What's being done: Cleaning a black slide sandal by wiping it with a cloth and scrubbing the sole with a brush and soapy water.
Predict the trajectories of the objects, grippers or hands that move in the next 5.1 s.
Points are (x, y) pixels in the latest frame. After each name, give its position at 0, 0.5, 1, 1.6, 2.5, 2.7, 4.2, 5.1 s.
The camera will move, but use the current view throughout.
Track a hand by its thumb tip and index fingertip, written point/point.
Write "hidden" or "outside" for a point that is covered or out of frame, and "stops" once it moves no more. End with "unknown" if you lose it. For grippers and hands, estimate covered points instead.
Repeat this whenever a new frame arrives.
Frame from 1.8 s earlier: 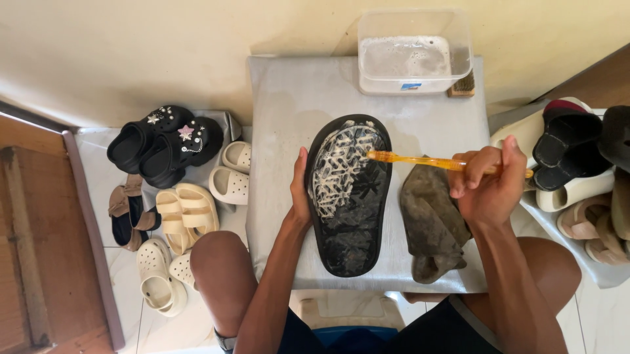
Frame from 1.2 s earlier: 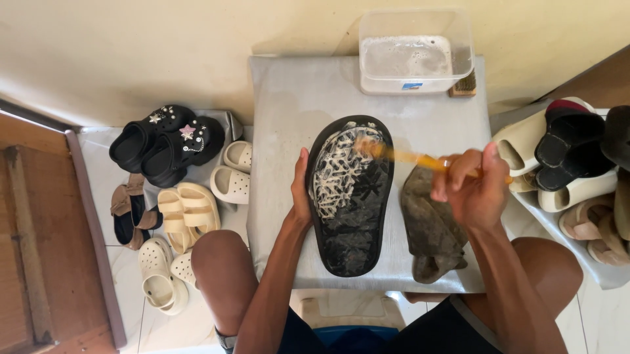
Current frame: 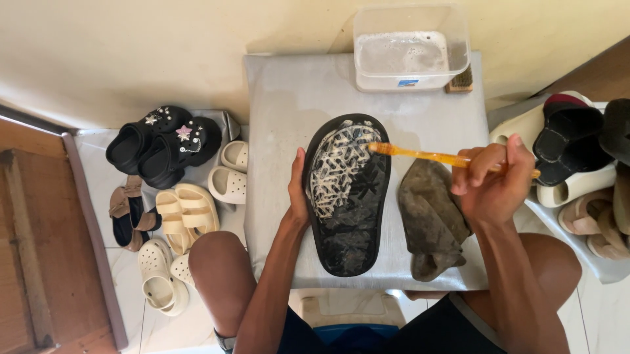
orange toothbrush: (453, 160) (450, 167) (447, 169) (441, 163) (442, 157) (442, 159) (438, 168) (439, 174)
right hand: (516, 139)/(479, 187) (509, 140)/(480, 191) (506, 141)/(471, 191) (501, 139)/(458, 186) (504, 138)/(463, 187) (505, 137)/(463, 182) (501, 141)/(455, 188) (498, 140)/(459, 191)

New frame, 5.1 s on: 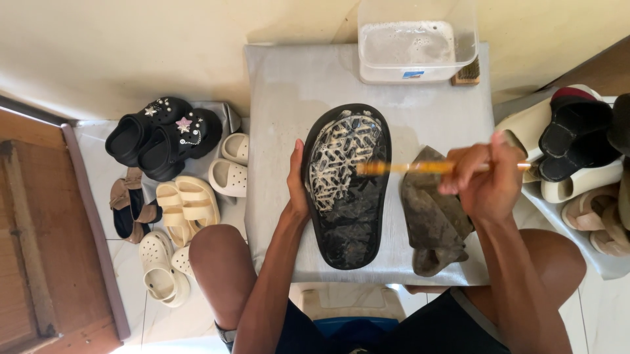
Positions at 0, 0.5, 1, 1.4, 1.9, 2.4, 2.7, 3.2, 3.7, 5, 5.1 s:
orange toothbrush: (443, 167) (438, 163) (432, 172) (434, 166) (429, 177) (422, 184) (413, 174) (415, 183) (406, 190) (409, 189) (410, 178)
right hand: (505, 132)/(462, 184) (503, 135)/(453, 180) (487, 140)/(450, 191) (492, 138)/(445, 184) (482, 140)/(454, 196) (461, 145)/(439, 200) (463, 141)/(422, 190) (451, 149)/(431, 201) (438, 154)/(416, 206) (438, 155)/(421, 206) (452, 148)/(419, 194)

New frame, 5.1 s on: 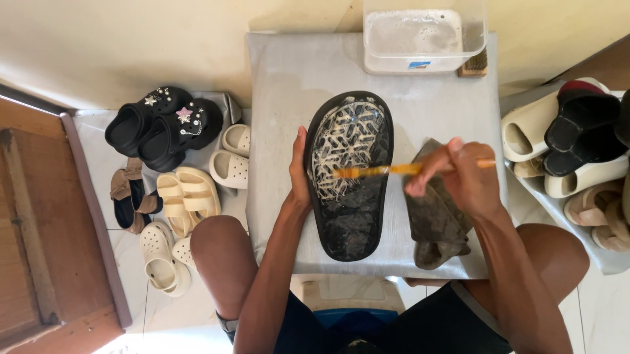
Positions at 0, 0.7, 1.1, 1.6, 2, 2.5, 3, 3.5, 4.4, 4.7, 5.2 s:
orange toothbrush: (414, 168) (415, 168) (420, 174) (427, 163) (429, 156) (439, 149) (449, 155) (457, 138) (456, 143) (453, 150) (454, 157)
right hand: (458, 137)/(423, 185) (459, 136)/(421, 184) (458, 138)/(432, 192) (472, 128)/(441, 181) (481, 124)/(440, 174) (500, 119)/(459, 167) (497, 120)/(472, 175) (523, 112)/(476, 160) (524, 112)/(475, 161) (513, 114)/(477, 170) (506, 117)/(480, 177)

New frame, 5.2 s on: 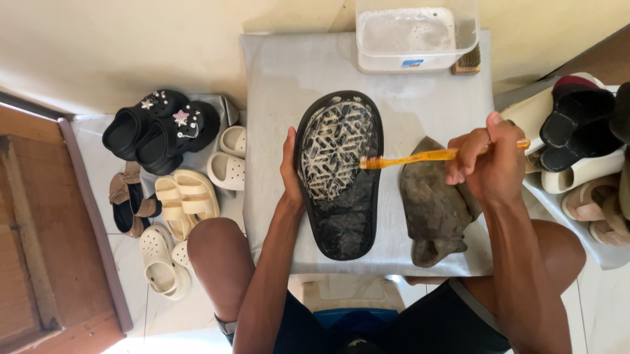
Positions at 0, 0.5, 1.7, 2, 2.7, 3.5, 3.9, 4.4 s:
orange toothbrush: (445, 154) (446, 153) (465, 46) (481, 48) (491, 60) (442, 124) (444, 130) (451, 125)
right hand: (496, 114)/(472, 174) (502, 112)/(463, 167) (482, 44)/(451, 44) (495, 36)/(469, 60) (543, 54)/(487, 60) (512, 101)/(456, 143) (516, 106)/(458, 149) (524, 107)/(465, 152)

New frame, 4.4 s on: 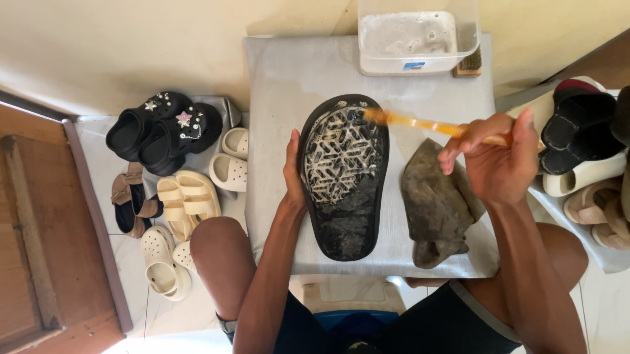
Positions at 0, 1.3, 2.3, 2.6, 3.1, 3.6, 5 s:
orange toothbrush: (453, 130) (457, 149) (453, 160) (454, 157) (456, 146) (451, 156) (435, 182)
left hand: (295, 131)/(331, 125) (295, 131)/(328, 126) (293, 131)/(322, 127) (293, 132)/(321, 126) (293, 133)/(323, 127) (293, 134)/(324, 128) (287, 131)/(316, 120)
right hand: (526, 112)/(468, 156) (529, 118)/(474, 165) (521, 130)/(469, 178) (526, 130)/(469, 174) (526, 130)/(471, 173) (516, 134)/(463, 179) (498, 152)/(449, 194)

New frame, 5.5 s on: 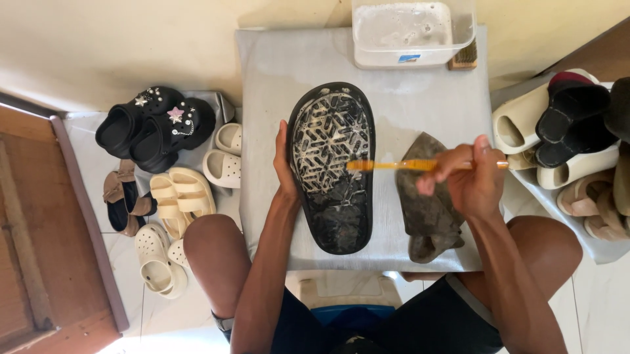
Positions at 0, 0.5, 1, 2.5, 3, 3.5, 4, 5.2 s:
black slide sandal: (334, 168) (331, 166) (330, 163) (331, 146) (330, 146) (331, 149) (335, 151) (337, 154)
orange toothbrush: (427, 165) (435, 154) (437, 152) (441, 153) (441, 156) (434, 163) (435, 156) (432, 145)
right hand: (493, 138)/(439, 176) (500, 135)/(453, 176) (502, 133)/(451, 170) (508, 138)/(451, 173) (506, 137)/(451, 176) (499, 139)/(446, 176) (505, 144)/(446, 168) (496, 152)/(442, 173)

